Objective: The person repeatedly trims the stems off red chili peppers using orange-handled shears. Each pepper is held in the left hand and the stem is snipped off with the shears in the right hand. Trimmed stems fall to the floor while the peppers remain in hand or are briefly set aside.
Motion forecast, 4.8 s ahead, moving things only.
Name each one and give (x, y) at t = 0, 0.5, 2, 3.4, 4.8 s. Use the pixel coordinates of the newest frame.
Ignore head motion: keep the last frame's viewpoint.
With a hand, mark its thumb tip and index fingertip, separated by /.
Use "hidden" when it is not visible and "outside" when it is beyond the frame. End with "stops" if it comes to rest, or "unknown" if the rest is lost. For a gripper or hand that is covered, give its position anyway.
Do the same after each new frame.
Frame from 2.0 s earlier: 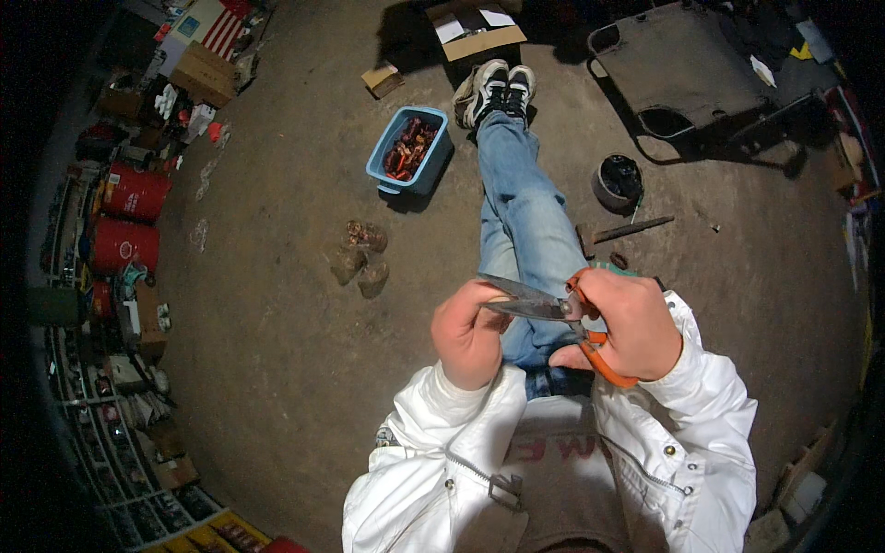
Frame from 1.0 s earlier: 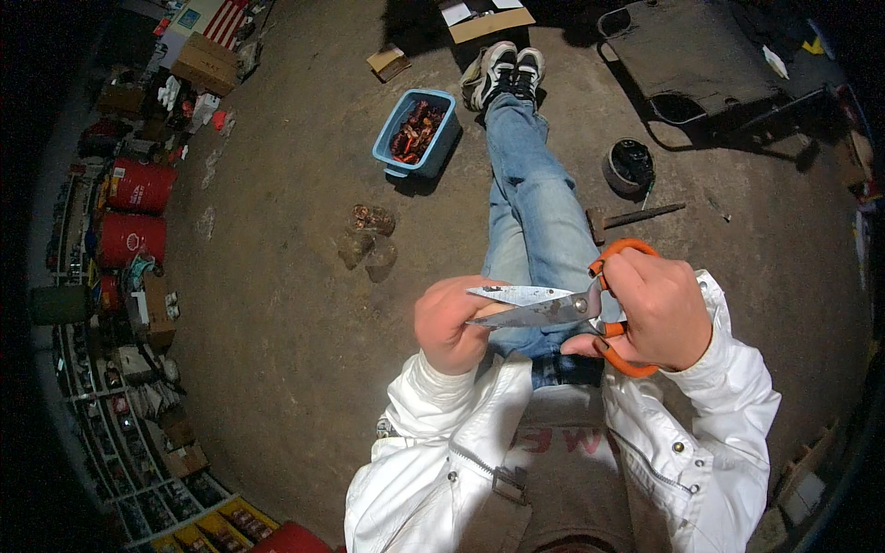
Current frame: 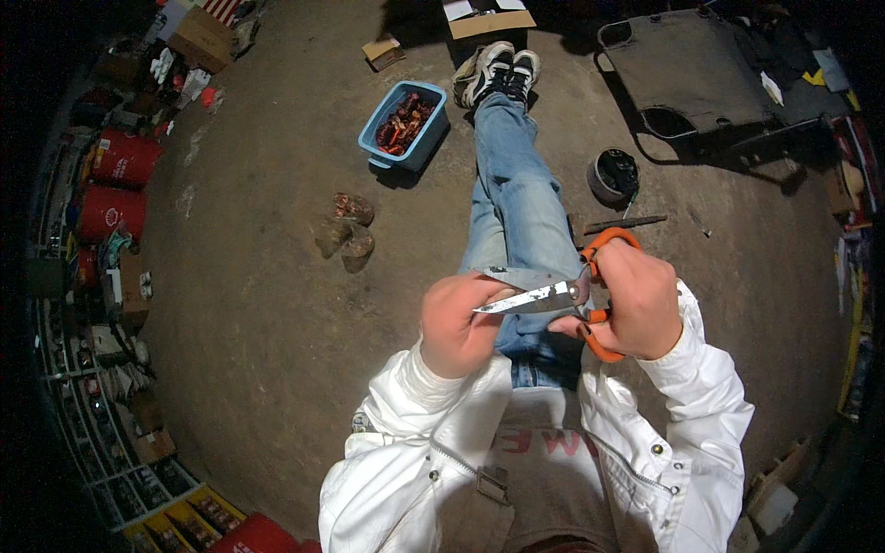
orange-handled shears: (573, 292) (567, 286) (619, 232) (640, 241) (646, 233)
short piece of copper wire: (498, 294) (500, 286) (536, 274) (545, 288) (552, 292)
left hand: (501, 302)/(508, 290) (497, 294)/(505, 284) (514, 278)/(530, 271) (523, 289)/(537, 273) (534, 290)/(549, 287)
right hand: (551, 330)/(601, 275) (548, 329)/(597, 273) (548, 277)/(556, 279) (559, 292)/(581, 280) (565, 303)/(594, 289)

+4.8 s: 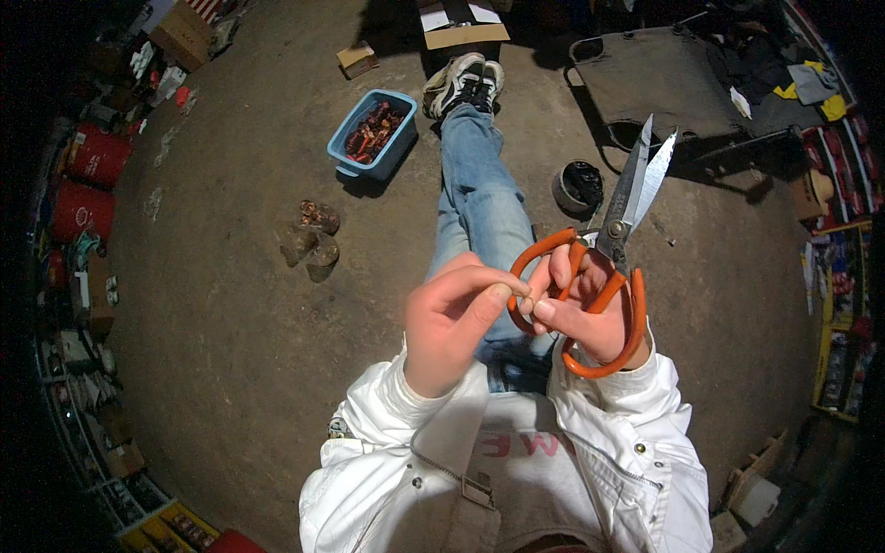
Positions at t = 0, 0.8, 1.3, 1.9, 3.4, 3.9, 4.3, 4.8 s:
orange-handled shears: (613, 236) (593, 284) (557, 276) (638, 260) (563, 243) (575, 237) (573, 249) (502, 302)
short piece of copper wire: (521, 294) (493, 283) (468, 259) (500, 290) (500, 287) (503, 281) (496, 275) (447, 295)
left hand: (504, 293)/(518, 290) (473, 264)/(494, 272) (452, 258)/(469, 257) (481, 293)/(494, 294) (481, 282)/(498, 300) (484, 286)/(514, 292) (471, 277)/(506, 284) (420, 267)/(449, 280)
right hand: (534, 305)/(562, 291) (507, 297)/(528, 257) (513, 301)/(538, 269) (579, 271)/(613, 255) (517, 294)/(535, 269) (514, 273)/(545, 254) (507, 290)/(535, 265) (472, 355)/(530, 284)

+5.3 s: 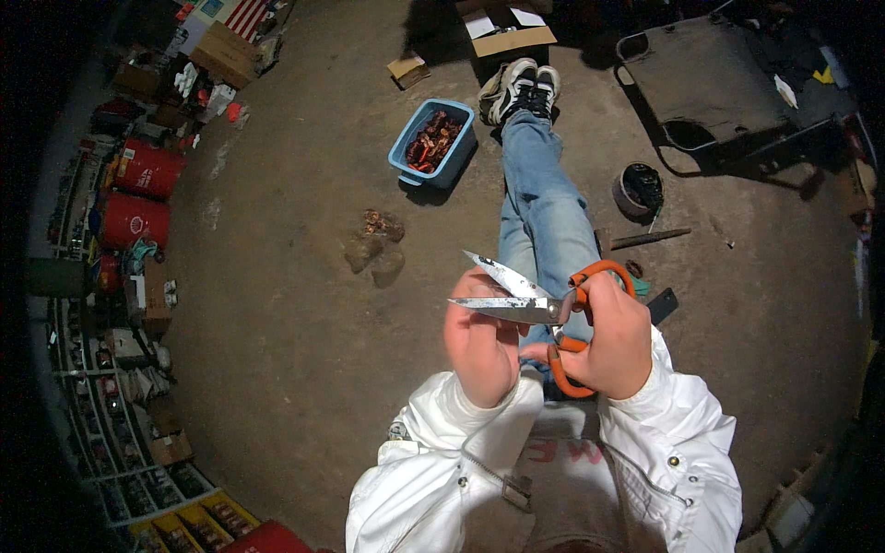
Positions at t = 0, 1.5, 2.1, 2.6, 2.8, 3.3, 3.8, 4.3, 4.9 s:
orange-handled shears: (556, 311) (549, 306) (548, 309) (549, 305) (552, 299) (554, 299) (556, 301) (554, 303) (633, 262)
short piece of copper wire: hidden hidden hidden (493, 313) (496, 308) (495, 307) (501, 300) (507, 293) (546, 288)
left hand: (484, 293)/(493, 269) (481, 305)/(495, 284) (495, 312)/(512, 306) (493, 306)/(511, 289) (497, 307)/(514, 309) (494, 308)/(514, 296) (493, 310)/(513, 312) (493, 297)/(515, 297) (531, 300)/(545, 307)
right hand: (534, 346)/(574, 293) (523, 353)/(576, 289) (525, 356)/(575, 285) (526, 355)/(574, 286) (524, 343)/(575, 284) (527, 348)/(577, 284) (530, 351)/(578, 285) (537, 346)/(563, 307) (563, 301)/(577, 295)

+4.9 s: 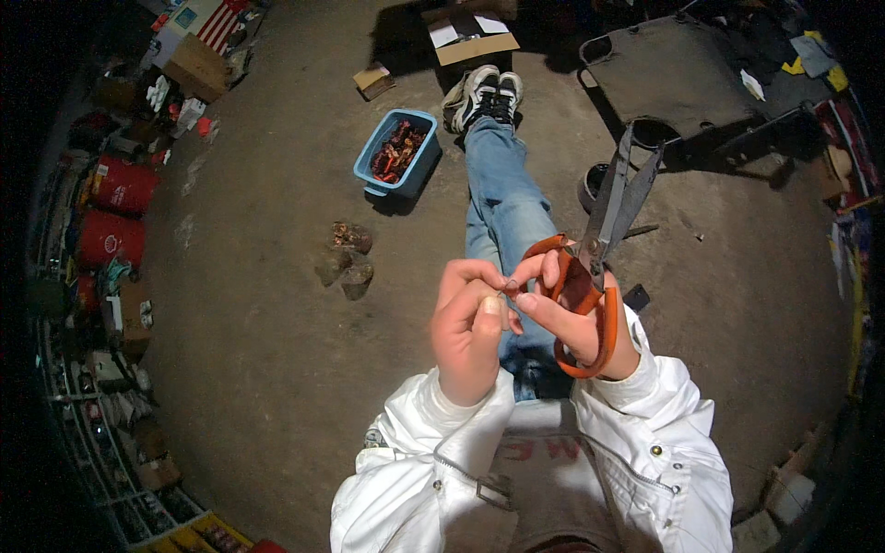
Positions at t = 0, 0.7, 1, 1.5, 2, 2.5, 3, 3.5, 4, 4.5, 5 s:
orange-handled shears: (592, 260) (611, 242) (628, 247) (645, 253) (647, 252) (641, 249) (630, 263) (608, 246) (594, 250) (653, 257) (613, 272)
short piece of copper wire: (506, 290) (517, 283) (545, 294) (559, 293) (562, 293) (554, 287) (548, 273) (538, 282) (552, 271) (550, 273) (504, 284)
left hand: (492, 303)/(507, 309) (501, 287)/(513, 302) (528, 296)/(537, 292) (545, 285)/(554, 292) (543, 284)/(550, 292) (543, 283)/(544, 291) (532, 282)/(538, 293) (522, 268)/(531, 280) (544, 272)/(547, 278) (540, 279)/(548, 284) (491, 285)/(517, 289)
right hand: (524, 302)/(537, 296) (544, 298)/(550, 286) (565, 302)/(562, 290) (584, 315)/(587, 294) (583, 311)/(603, 290) (572, 294)/(598, 278) (567, 269)/(588, 266) (554, 289)/(567, 274) (550, 292)/(571, 269) (563, 276)/(571, 272) (549, 302)/(588, 267)

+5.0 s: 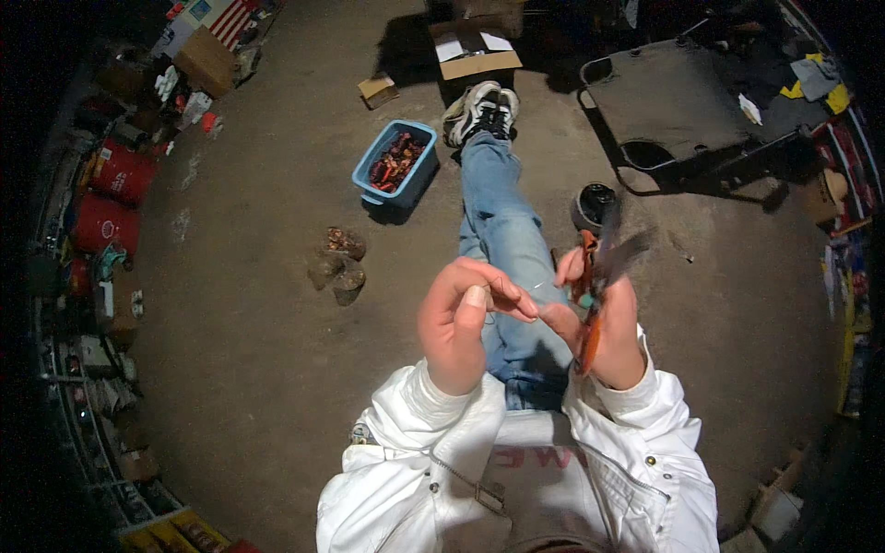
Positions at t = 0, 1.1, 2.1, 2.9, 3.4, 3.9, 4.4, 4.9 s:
orange-handled shears: (596, 283) (532, 299) (543, 293) (539, 295) (556, 288) (541, 298) stops
short piece of copper wire: (489, 290) (465, 288) hidden hidden (490, 291) hidden hidden hidden
left hand: (477, 290)/(502, 296) (461, 293)/(472, 268) (483, 304)/(495, 287) (474, 304)/(486, 280) (472, 299)/(492, 292) (474, 306)/(485, 284) (472, 300)/(483, 283) (470, 300)/(479, 276)
right hand: (533, 310)/(572, 278) (505, 332)/(558, 304) (523, 329)/(567, 279) (511, 334)/(565, 286) (514, 345)/(572, 291) (516, 334)/(568, 288) (508, 343)/(562, 292) (511, 332)/(562, 282)

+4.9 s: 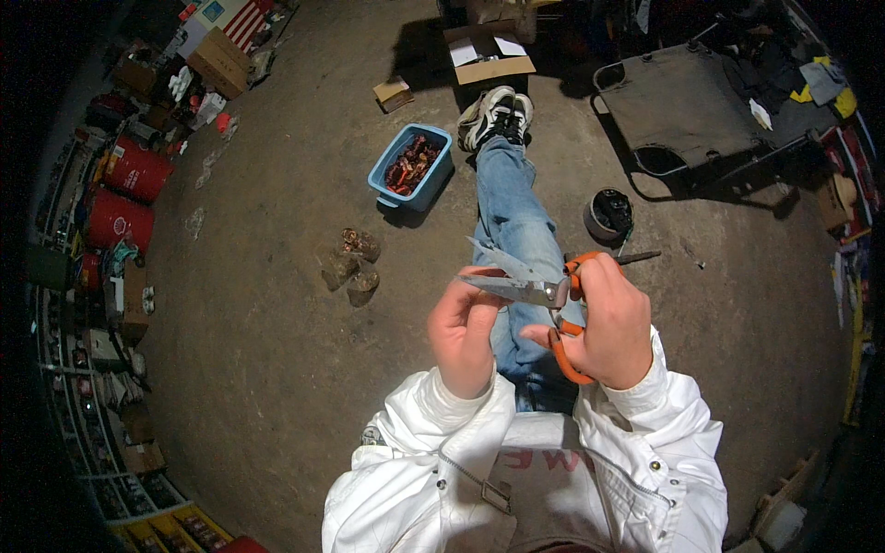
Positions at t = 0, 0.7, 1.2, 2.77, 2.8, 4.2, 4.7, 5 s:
orange-handled shears: (555, 294) (622, 253) (600, 252) (616, 260) (615, 260) (551, 305) stops
left hand: (486, 300)/(495, 277) (520, 304)/(528, 304) (513, 297)/(520, 311) (535, 309)/(538, 312) (534, 309)/(537, 313) (492, 303)/(511, 297) stops
right hand: (525, 332)/(576, 285) (555, 303)/(573, 299) (554, 321)/(574, 307) (558, 319)/(587, 303) (557, 316)/(585, 304) (509, 352)/(577, 297) (510, 350)/(577, 298) (516, 341)/(575, 293)

